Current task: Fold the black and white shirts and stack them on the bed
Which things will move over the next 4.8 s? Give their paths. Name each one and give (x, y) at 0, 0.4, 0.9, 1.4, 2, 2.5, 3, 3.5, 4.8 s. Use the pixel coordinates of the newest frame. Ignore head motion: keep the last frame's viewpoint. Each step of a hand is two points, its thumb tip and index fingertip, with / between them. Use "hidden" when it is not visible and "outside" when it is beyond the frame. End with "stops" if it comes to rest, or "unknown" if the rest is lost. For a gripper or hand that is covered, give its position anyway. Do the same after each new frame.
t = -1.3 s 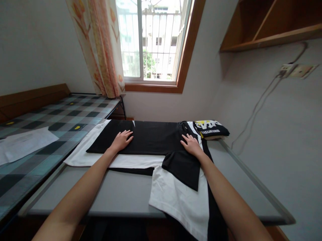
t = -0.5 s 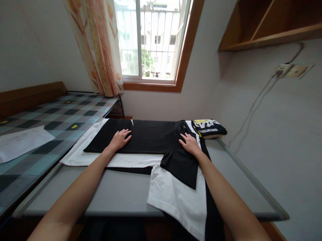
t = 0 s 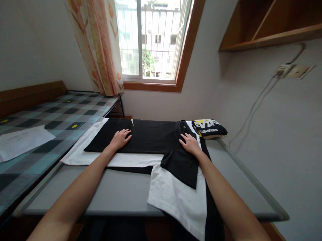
left hand: (131, 136)/(131, 131) (131, 136)/(132, 131) (131, 136)/(132, 131) (131, 136)/(132, 131) (131, 136)/(132, 132) (147, 148)/(141, 149) (159, 161)/(167, 157) (171, 160)/(172, 159) (157, 144)/(162, 138)
right hand: (180, 140)/(181, 134) (180, 140)/(181, 134) (180, 140)/(181, 135) (180, 140)/(181, 134) (180, 140)/(181, 135) (182, 138)/(184, 142) (188, 131)/(187, 136) (187, 136)/(185, 139) (186, 140)/(187, 140)

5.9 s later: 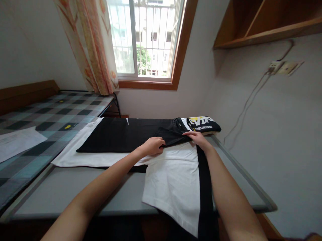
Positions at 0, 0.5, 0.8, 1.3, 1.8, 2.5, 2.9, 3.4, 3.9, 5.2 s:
left hand: (161, 148)/(165, 147) (162, 148)/(165, 147) (165, 146)/(168, 145) (165, 147)/(167, 139) (165, 148)/(167, 139) (165, 147)/(167, 140) (165, 148)/(167, 140) (165, 147)/(167, 140) (166, 149)/(167, 140) (98, 149)/(100, 150)
right hand: (187, 135)/(183, 135) (186, 139)/(185, 140) (183, 135)/(186, 140) (165, 142)/(168, 145) (181, 136)/(183, 139) (184, 135)/(186, 136) (185, 139)/(181, 136) (187, 141)/(184, 141) (174, 135)/(170, 133) (173, 146)/(171, 143)

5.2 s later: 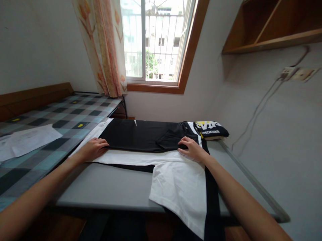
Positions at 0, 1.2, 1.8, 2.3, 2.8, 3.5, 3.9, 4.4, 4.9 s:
left hand: (109, 148)/(110, 148) (71, 147)/(72, 147) (88, 132)/(87, 132) (95, 130)/(94, 131) (96, 131)/(95, 132) (95, 131)/(94, 131) (105, 131)/(106, 129) (122, 134)/(122, 135) (123, 133)/(123, 133)
right hand: (179, 149)/(178, 146) (196, 152)/(191, 156) (182, 139)/(178, 141) (180, 138)/(179, 139) (187, 140)/(187, 143) (187, 142)/(187, 143) (182, 137)/(181, 136) (170, 144)/(168, 138) (172, 143)/(170, 139)

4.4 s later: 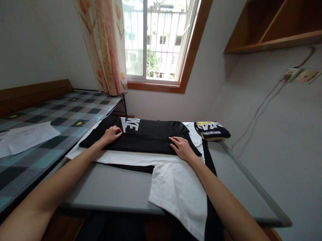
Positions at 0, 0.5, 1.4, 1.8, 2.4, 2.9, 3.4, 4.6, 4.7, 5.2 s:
black Nike T-shirt: (146, 137) (146, 137) (146, 137) (145, 137) (145, 145) (144, 147) (146, 148) (145, 152) (146, 151) (146, 148)
left hand: (122, 133)/(122, 134) (123, 133)/(123, 132) (94, 149)/(100, 146) (92, 146)/(96, 146) (76, 161)/(81, 160) (128, 150)/(134, 143) (142, 138)/(143, 137) (144, 137)/(144, 134) stops
right hand: (171, 145)/(169, 138) (173, 143)/(170, 139) (200, 158)/(196, 155) (199, 153)/(194, 153) (205, 171)/(201, 172) (170, 160)/(166, 147) (167, 147)/(166, 146) (171, 118)/(170, 116) (171, 115)/(170, 112) (177, 133)/(174, 133)

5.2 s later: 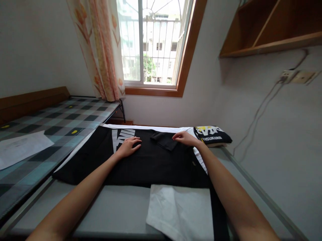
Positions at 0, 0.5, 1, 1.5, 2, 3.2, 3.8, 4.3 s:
left hand: (140, 145)/(142, 142) (150, 135)/(150, 134) (160, 138)/(161, 135) (152, 135)/(158, 133) (164, 141)/(164, 135) (162, 140)/(163, 136) (147, 132)/(146, 129) (103, 130)/(106, 126)
right hand: (176, 140)/(172, 140) (169, 152)/(170, 148) (170, 149)/(170, 150) (168, 140)/(172, 133) (164, 141)/(167, 134) (177, 137)/(176, 136) (178, 137)/(177, 134) (180, 136)/(178, 134)

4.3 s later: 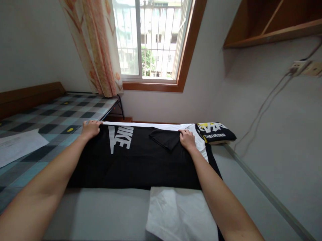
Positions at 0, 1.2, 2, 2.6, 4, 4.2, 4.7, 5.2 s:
black Nike T-shirt: (141, 157) (137, 164) (136, 165) (139, 165) (136, 164) (135, 164) (136, 163) (137, 165)
left hand: (99, 128)/(103, 124) (62, 160)/(70, 160) (60, 165)/(70, 164) (130, 168)/(138, 163) (183, 165)/(184, 159) (184, 160)/(183, 159) (185, 169)/(186, 165) (126, 173)/(133, 161)
right hand: (181, 134)/(178, 131) (195, 156)/(193, 156) (199, 162)/(194, 162) (198, 162)/(195, 161) (198, 168)/(200, 168) (198, 169)/(199, 170) (195, 164)/(199, 164) (193, 163)/(192, 160)

